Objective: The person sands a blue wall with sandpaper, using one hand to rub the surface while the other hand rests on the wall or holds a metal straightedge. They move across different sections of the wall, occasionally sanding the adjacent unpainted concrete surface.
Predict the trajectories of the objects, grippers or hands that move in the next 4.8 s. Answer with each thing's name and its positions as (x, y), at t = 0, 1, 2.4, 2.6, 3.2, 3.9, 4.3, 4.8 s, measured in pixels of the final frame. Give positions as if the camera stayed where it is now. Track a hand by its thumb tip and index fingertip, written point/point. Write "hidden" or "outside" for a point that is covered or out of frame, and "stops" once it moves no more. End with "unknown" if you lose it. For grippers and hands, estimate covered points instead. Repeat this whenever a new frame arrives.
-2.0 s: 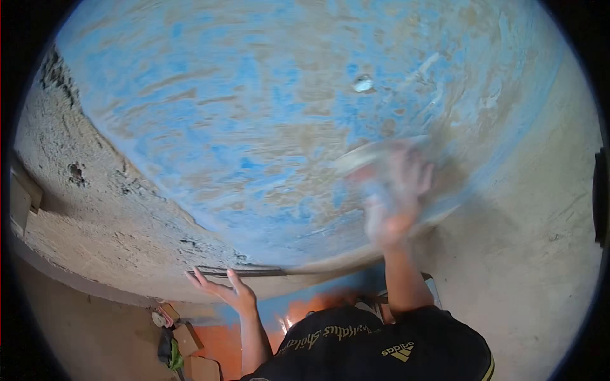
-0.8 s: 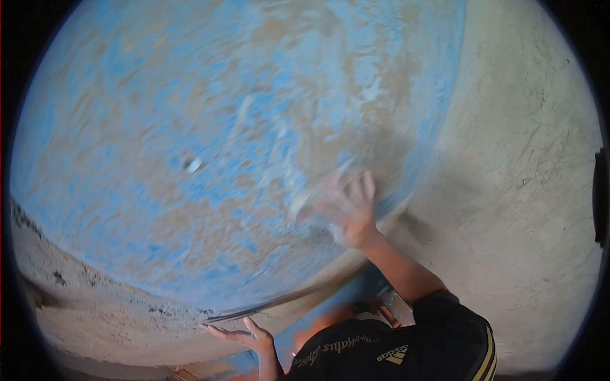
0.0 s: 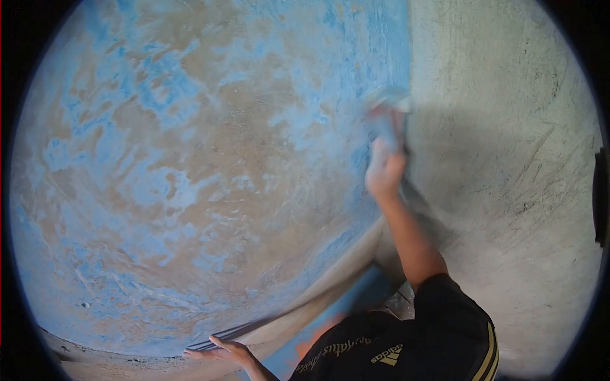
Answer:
folded sheet of sandpaper: (389, 107) (308, 137) (100, 302) (117, 337) (103, 333) (150, 311) (324, 134) (348, 144)
left hand: (208, 336)/(185, 349) (179, 368)/(163, 380) (160, 372)/(145, 376) (160, 372)/(146, 375) (161, 375)/(146, 376) (179, 370)/(161, 373) (187, 356)/(163, 362) (212, 341)/(184, 348)
right hand: (372, 148)/(366, 141) (278, 181)/(286, 138) (118, 311)/(104, 298) (128, 345)/(111, 335) (117, 344)/(104, 343) (156, 312)/(134, 303) (279, 197)/(266, 170) (356, 149)/(352, 122)

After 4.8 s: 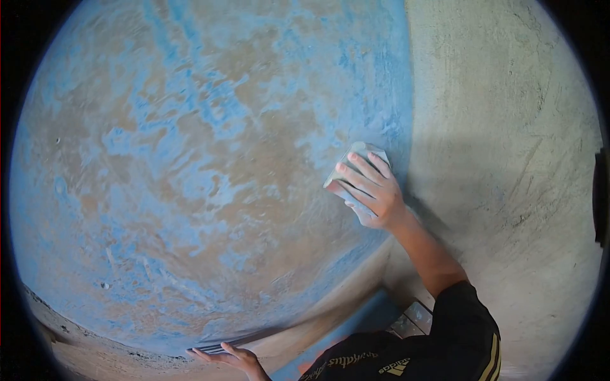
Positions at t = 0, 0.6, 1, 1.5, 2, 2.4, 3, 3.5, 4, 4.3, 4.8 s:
folded sheet of sandpaper: (358, 166) (343, 190) (344, 180) (184, 311) (148, 316) (139, 338) (188, 312) (365, 189) (364, 180) (373, 162) (376, 135)
left hand: (220, 342)/(191, 347) (231, 339)/(200, 343) (206, 353)/(178, 356) (167, 371)/(147, 372) (173, 375)/(149, 372) (175, 375)/(151, 372) (169, 373)/(151, 373) (198, 357)/(174, 360) (231, 340)/(202, 344) (233, 336)/(204, 342) (236, 338)/(206, 341)
right hand: (365, 171)/(362, 147) (352, 190)/(347, 170) (333, 207)/(331, 183) (188, 325)/(172, 315) (153, 321)/(139, 307) (144, 341)/(129, 331) (197, 311)/(181, 300) (335, 210)/(334, 195) (364, 191)/(358, 172) (370, 180)/(365, 160) (366, 168)/(363, 140)

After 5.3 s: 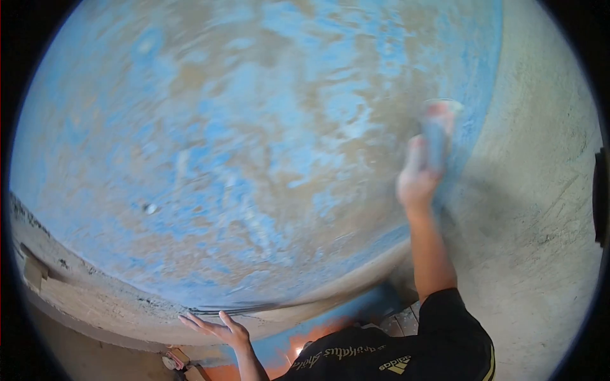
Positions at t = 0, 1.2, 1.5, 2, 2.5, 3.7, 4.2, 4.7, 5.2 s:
folded sheet of sandpaper: (443, 111) (139, 277) (114, 263) (32, 158) (210, 258) (427, 52) (477, 74) (455, 88) (463, 52)
left hand: (219, 311)/(186, 312) (180, 331)/(156, 321) (181, 334)/(156, 324) (184, 335)/(159, 325) (192, 332)/(165, 326) (196, 239)/(167, 211) (190, 225)/(153, 188) (184, 227)/(149, 191) (136, 247)/(101, 214)
right hand: (411, 139)/(436, 111) (146, 268)/(129, 273) (132, 272)/(106, 278) (79, 217)/(63, 206) (224, 253)/(197, 258) (434, 85)/(426, 67) (447, 129)/(442, 116) (463, 106)/(470, 78) (451, 90)/(471, 59)

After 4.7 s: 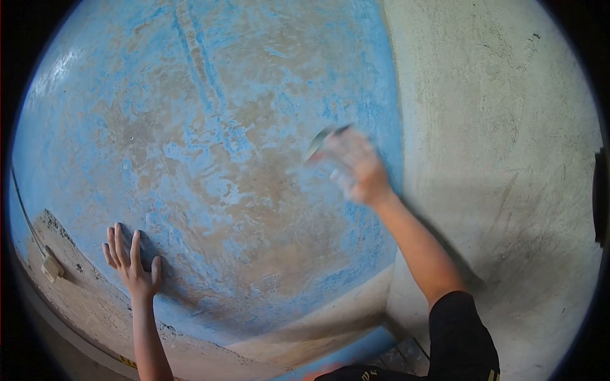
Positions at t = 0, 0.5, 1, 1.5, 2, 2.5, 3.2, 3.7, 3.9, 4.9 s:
folded sheet of sandpaper: (329, 143) (315, 113) (149, 134) (77, 235) (100, 232) (237, 220) (346, 126) (388, 217) (375, 172) (368, 274)
left hand: (153, 253)/(135, 230) (128, 261)/(110, 237) (90, 264)/(74, 240) (92, 267)/(76, 243) (91, 268)/(75, 245) (115, 285)/(93, 268) (180, 301)/(152, 293) (198, 311)/(172, 305) (199, 313)/(172, 307) (178, 313)/(155, 304)
right hand: (346, 155)/(340, 129) (314, 148)/(321, 116) (159, 171)/(153, 137) (87, 238)/(70, 228) (117, 237)/(91, 229) (242, 241)/(232, 219) (340, 161)/(354, 136) (354, 231)/(366, 216) (349, 186)/(361, 164) (352, 271)/(366, 265)

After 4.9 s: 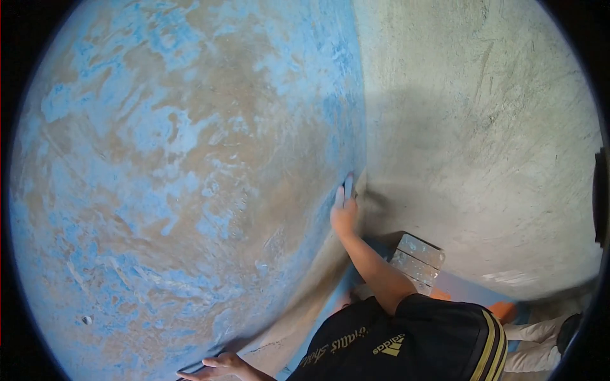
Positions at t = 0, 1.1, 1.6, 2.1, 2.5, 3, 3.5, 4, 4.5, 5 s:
folded sheet of sandpaper: (356, 184) (362, 112) (356, 61) (364, 85) (367, 165) (367, 166) (368, 154) (367, 120) (364, 74) (368, 72)
left hand: (201, 359)/(173, 368) (221, 322)/(185, 337) (219, 318)/(185, 338) (220, 315)/(186, 339) (223, 313)/(190, 335) unknown
right hand: (340, 187)/(349, 176) (344, 122)/(347, 102) (338, 73)/(339, 50) (343, 100)/(351, 75) (360, 157)/(360, 155) (363, 159)/(366, 156) (360, 155)/(359, 152) (355, 126)/(359, 111) (346, 80)/(349, 61) (349, 76)/(353, 55)

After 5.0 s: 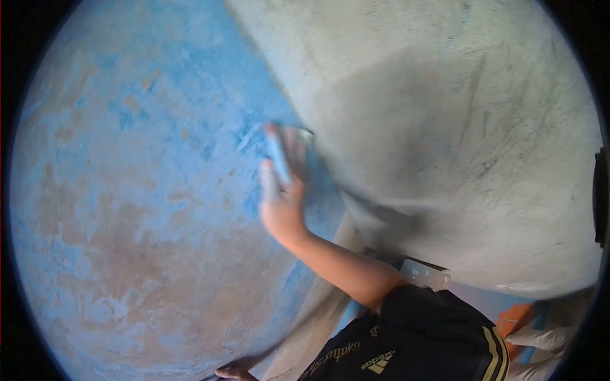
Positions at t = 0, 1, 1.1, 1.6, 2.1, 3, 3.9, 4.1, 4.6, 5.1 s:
folded sheet of sandpaper: (295, 145) (336, 202) (341, 214) (345, 217) (339, 205) (205, 114) (215, 55) (265, 89) (192, 53) (265, 122)
right hand: (269, 162)/(270, 127) (318, 187)/(319, 170) (329, 204)/(330, 193) (337, 217)/(336, 213) (331, 211)/(332, 196) (204, 140)/(193, 100) (177, 83)/(192, 20) (235, 112)/(254, 73) (154, 73)/(163, 30) (245, 139)/(259, 110)

